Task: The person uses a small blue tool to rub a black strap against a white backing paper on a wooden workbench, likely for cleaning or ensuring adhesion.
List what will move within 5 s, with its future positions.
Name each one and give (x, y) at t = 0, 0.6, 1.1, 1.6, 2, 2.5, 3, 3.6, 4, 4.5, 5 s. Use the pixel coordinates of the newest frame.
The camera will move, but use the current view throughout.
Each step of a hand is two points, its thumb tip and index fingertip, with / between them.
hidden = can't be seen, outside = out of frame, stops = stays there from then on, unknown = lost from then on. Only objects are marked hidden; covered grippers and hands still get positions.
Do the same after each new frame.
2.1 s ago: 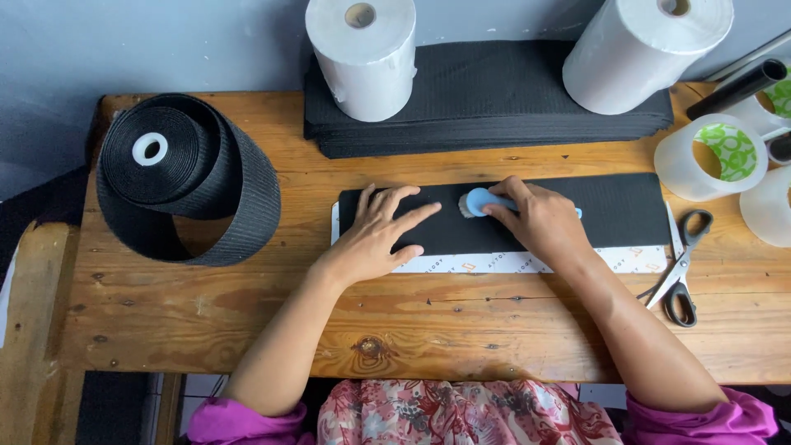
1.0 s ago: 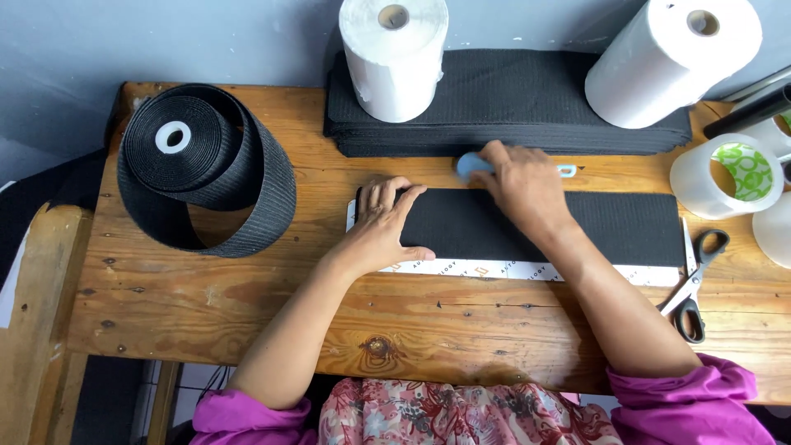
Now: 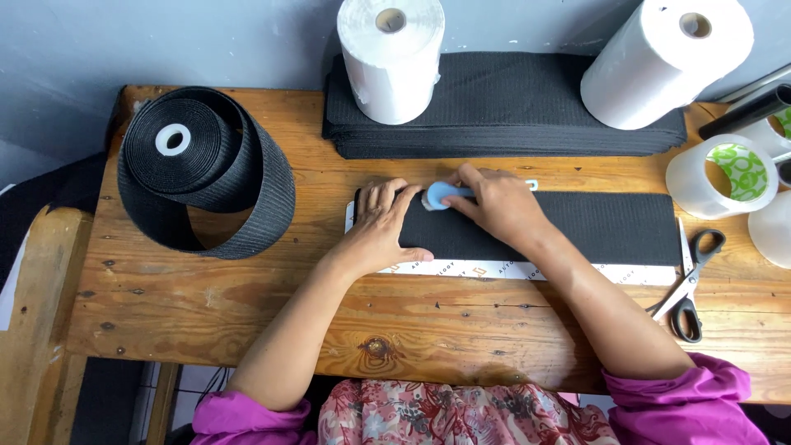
small light-blue brush: (459, 194) (471, 193) (486, 171) (492, 173) (484, 171) (454, 188) (475, 183) (473, 181) (472, 184) (480, 182) (493, 172)
left hand: (433, 261)/(421, 188) (413, 255)/(401, 183) (413, 253)/(401, 183) (414, 252)/(401, 184) (400, 251)/(400, 187) (401, 250)/(392, 178) (401, 252)/(387, 177) (405, 263)/(401, 182) (407, 271)/(404, 190) stops
right hand: (451, 202)/(456, 184) (462, 199)/(468, 184) (477, 180)/(486, 162) (481, 180)/(490, 162) (475, 178)/(484, 161) (442, 194)/(449, 175) (464, 188)/(473, 175) (462, 189)/(470, 172) (462, 192)/(468, 175) (470, 190)/(479, 171) (482, 177)/(490, 158)

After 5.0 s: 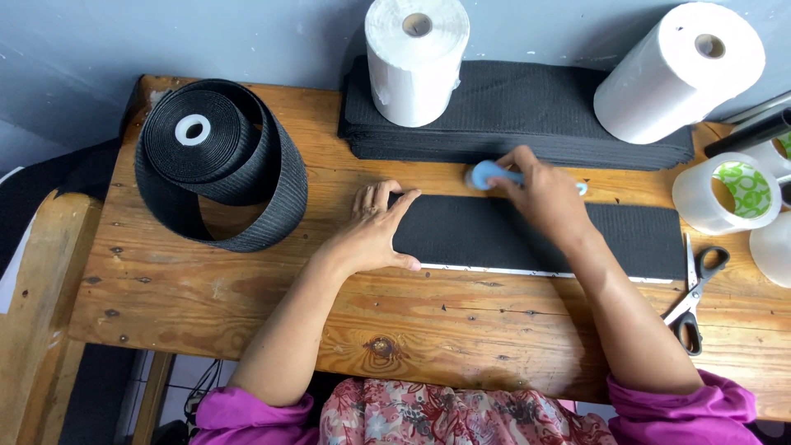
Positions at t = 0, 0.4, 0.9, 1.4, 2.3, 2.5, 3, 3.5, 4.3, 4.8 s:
small light-blue brush: (506, 178) (503, 180) (478, 195) (488, 187) (484, 188) (438, 193) (418, 190) (464, 166) (474, 196) (492, 193)
left hand: (418, 273)/(416, 193) (419, 273)/(418, 193) (418, 274)/(418, 195) (413, 262)/(401, 183) (386, 202)/(390, 178) (393, 203)/(396, 185) (396, 204)/(397, 184) (392, 203)/(394, 187) (391, 204)/(391, 193) (389, 205)/(390, 195)
right hand: (494, 183)/(504, 164) (489, 187)/(505, 167) (465, 207)/(472, 184) (478, 195)/(487, 177) (475, 198)/(484, 179) (434, 203)/(435, 181) (410, 198)/(412, 181) (456, 172)/(460, 157) (469, 205)/(470, 189) (490, 200)/(490, 181)

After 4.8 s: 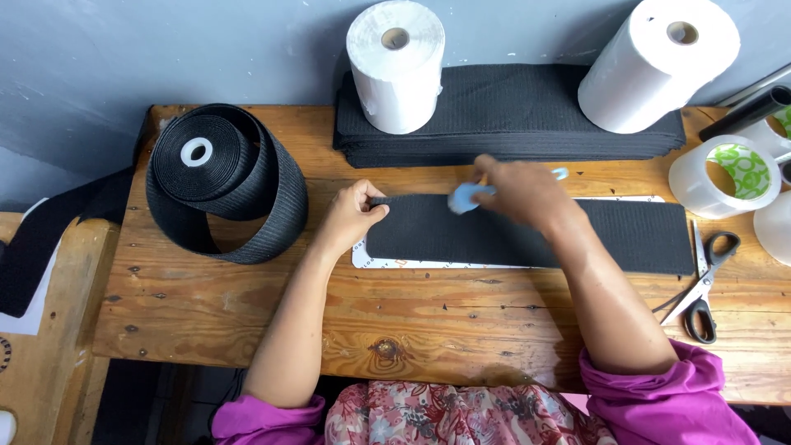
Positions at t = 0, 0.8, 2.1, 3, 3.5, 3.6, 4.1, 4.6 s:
small light-blue brush: (483, 193) (492, 200) (482, 207) (500, 182) (501, 182) (481, 198) (492, 191) (487, 186)
left hand: (383, 211)/(385, 202) (384, 213)/(384, 202) (383, 214)/(383, 204) (383, 214)/(383, 204) (382, 214)/(383, 203) (383, 214)/(384, 203) (381, 213)/(391, 182) (444, 245)/(433, 191)
right hand: (482, 200)/(480, 182) (490, 207)/(489, 190) (476, 212)/(476, 197) (486, 183)/(495, 167) (492, 184)/(495, 170) (476, 200)/(476, 186) (483, 194)/(490, 182) (477, 188)/(484, 172)

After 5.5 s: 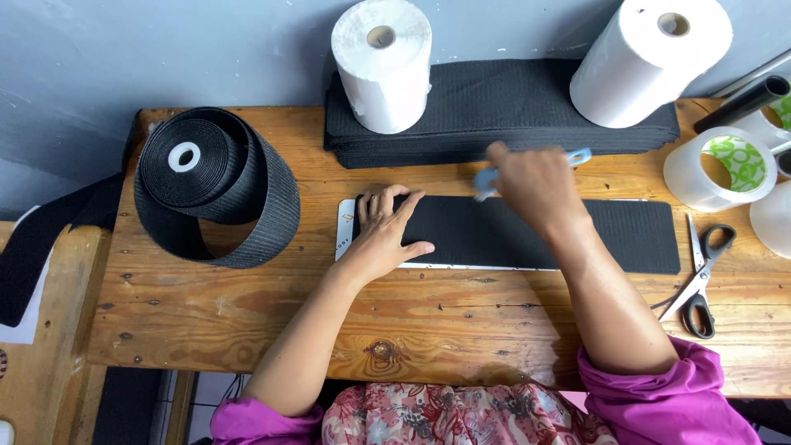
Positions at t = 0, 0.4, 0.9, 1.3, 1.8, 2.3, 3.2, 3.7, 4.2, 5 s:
small light-blue brush: (507, 176) (490, 190) (515, 170) (512, 176) (482, 191) (474, 195) (495, 181) stops
flat black strap piece: (514, 234) (513, 235) (513, 234) (511, 234) (512, 232) (505, 226) (500, 221) stops
left hand: (432, 247)/(423, 193) (427, 249)/(419, 194) (427, 248)/(419, 194) (427, 249)/(419, 195) (428, 247)/(419, 194) (421, 243)/(412, 192) (428, 223)/(429, 205) (447, 198)/(440, 203) (431, 188)/(434, 191) (441, 203)/(435, 202)
right hand: (501, 183)/(501, 163) (483, 195)/(484, 177) (506, 176)/(507, 158) (503, 182)/(506, 164) (477, 202)/(475, 179) (470, 201)/(470, 183) (485, 194)/(488, 168) stops

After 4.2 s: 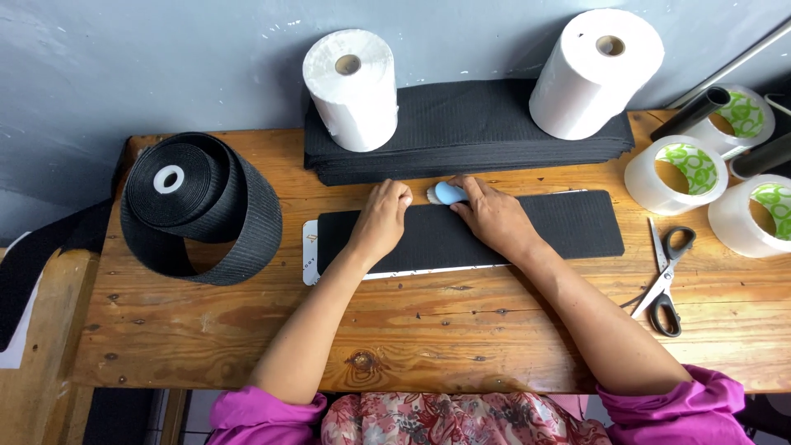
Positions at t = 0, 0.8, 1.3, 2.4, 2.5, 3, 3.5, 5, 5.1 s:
small light-blue brush: (465, 194) (465, 195) (468, 194) (492, 211) (505, 196) (560, 179) (545, 192) (532, 201) (532, 200)
left hand: (404, 202)/(407, 205) (416, 216)/(410, 215) (421, 229)/(417, 198) (420, 228)/(416, 204) (421, 226)/(416, 203) (420, 225)/(418, 203) (424, 237)/(420, 202) (416, 239)/(412, 205) (414, 238)/(412, 204)
right hand: (457, 207)/(455, 182) (458, 207)/(456, 182) (454, 206)/(456, 181) (489, 220)/(487, 197) (500, 207)/(506, 183) (550, 185)/(557, 162) (541, 210)/(542, 189) (529, 222)/(527, 190) (528, 222)/(528, 190)

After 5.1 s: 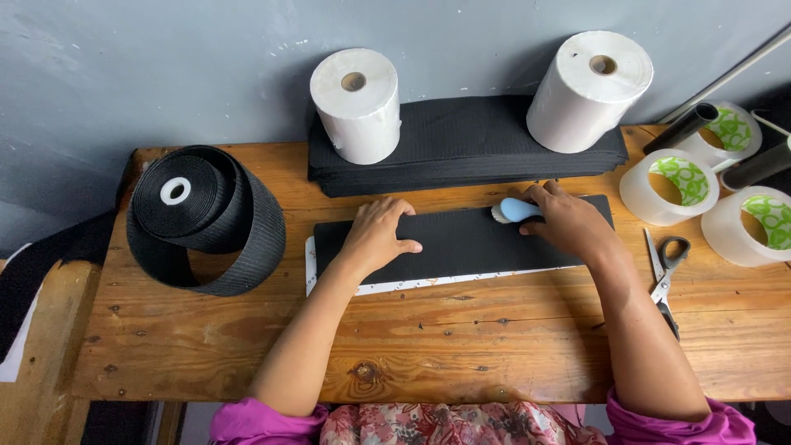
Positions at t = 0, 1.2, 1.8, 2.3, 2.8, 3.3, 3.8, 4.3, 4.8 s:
small light-blue brush: (530, 210) (537, 202) (559, 197) (543, 240) (492, 240) (533, 197) (512, 198) (509, 199) (512, 216)
flat black strap piece: (466, 241) (470, 231) (458, 218) (466, 222) stops
white printed backing card: (450, 247) (451, 239) (453, 231) stops
left hand: (415, 247)/(413, 214) (354, 238)/(357, 208) (342, 212)/(335, 200) (345, 253)/(340, 251) (401, 254)/(395, 203) (404, 261)/(400, 211) stops
right hand: (527, 232)/(527, 200) (527, 221)/(530, 191) (565, 207)/(547, 188) (556, 237)/(545, 239) (483, 250)/(475, 226) (525, 202)/(531, 184) (503, 205)/(507, 186) (500, 205)/(502, 185) (502, 232)/(499, 209)

